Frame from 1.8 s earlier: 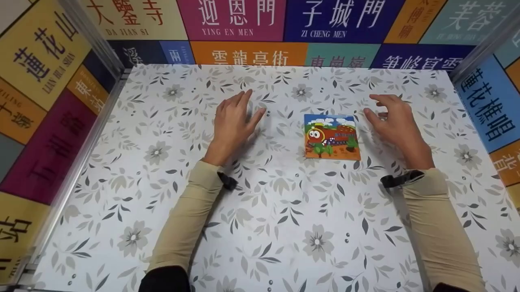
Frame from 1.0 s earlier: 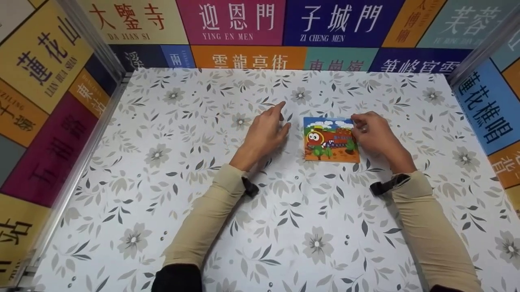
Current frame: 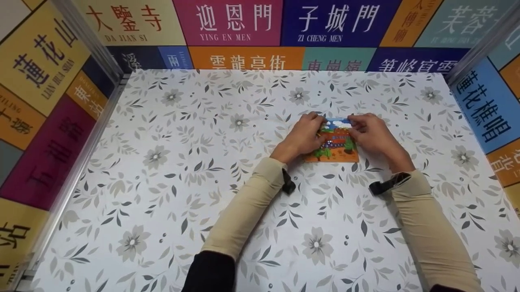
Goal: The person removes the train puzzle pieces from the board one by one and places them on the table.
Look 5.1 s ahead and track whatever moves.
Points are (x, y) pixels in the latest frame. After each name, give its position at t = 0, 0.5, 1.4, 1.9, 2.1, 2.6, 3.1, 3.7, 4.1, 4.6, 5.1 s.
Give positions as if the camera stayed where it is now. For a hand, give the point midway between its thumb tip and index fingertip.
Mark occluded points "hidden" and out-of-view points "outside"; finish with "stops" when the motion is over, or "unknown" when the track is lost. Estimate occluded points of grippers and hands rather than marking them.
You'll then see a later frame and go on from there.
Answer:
left hand: (332, 125) (336, 123) (342, 125) (342, 125) (342, 125) (341, 126) (342, 125) (343, 124) (344, 123) stops

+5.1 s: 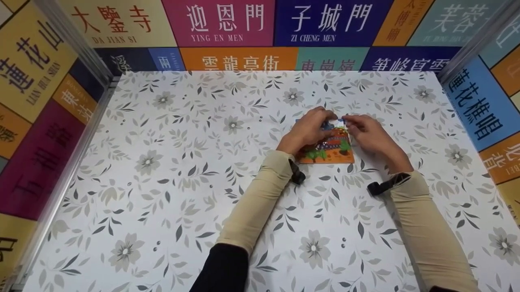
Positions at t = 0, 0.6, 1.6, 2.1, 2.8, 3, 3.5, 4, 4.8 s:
puzzle piece with white cloud and red tab: (338, 125) (337, 123) (291, 123) (280, 124) stops
left hand: (342, 122) (337, 117) (294, 119) (282, 121) (286, 117) (301, 121) (322, 127) stops

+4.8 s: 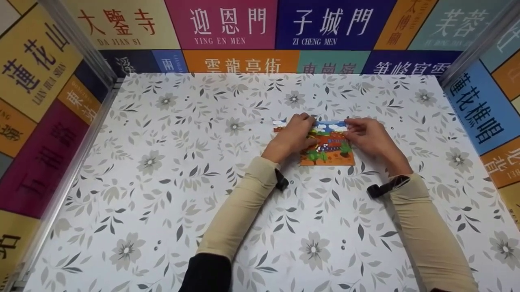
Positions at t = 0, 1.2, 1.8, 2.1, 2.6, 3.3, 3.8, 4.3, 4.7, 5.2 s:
puzzle piece with blue sky and cloud: (323, 128) (323, 128) (323, 128) (323, 128) (324, 128) (326, 126) (319, 120) (294, 119) (273, 122) (258, 125)
left hand: (322, 130) (326, 129) (326, 128) (326, 126) (326, 127) (328, 123) (322, 117) (297, 116) (275, 120) (262, 122)

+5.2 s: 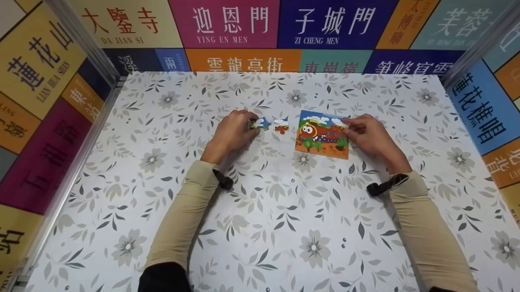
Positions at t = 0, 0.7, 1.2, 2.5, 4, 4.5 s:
left hand: (264, 121) (264, 119) (265, 121) (312, 122) (311, 122) (310, 118)

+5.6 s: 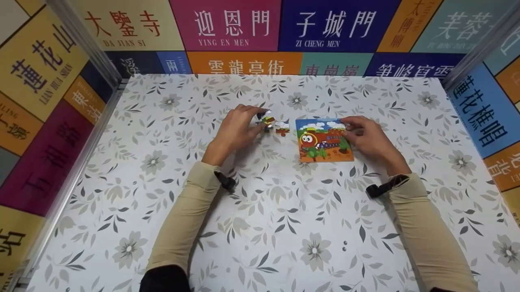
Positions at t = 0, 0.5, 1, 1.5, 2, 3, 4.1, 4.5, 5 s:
blue corner puzzle piece with yellow-green patch: (266, 118) (252, 122) (247, 127) stops
left hand: (271, 114) (255, 119) (248, 125) (249, 126) (266, 123) (323, 137) (344, 135) stops

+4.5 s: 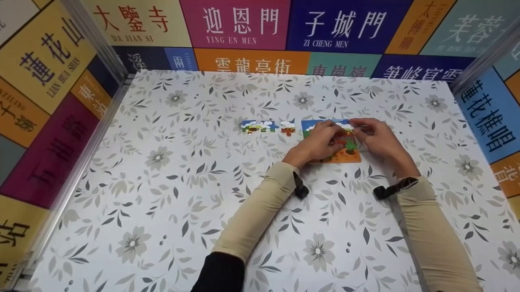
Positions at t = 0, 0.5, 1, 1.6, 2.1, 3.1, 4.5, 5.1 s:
puzzle piece with red carriage and green tree: (349, 142) (349, 142) (349, 142) (347, 141) (338, 137) (300, 136) (288, 142) hidden
left hand: (349, 135) (350, 135) (349, 136) (348, 136) (341, 130) (302, 132) (292, 141) (312, 144)

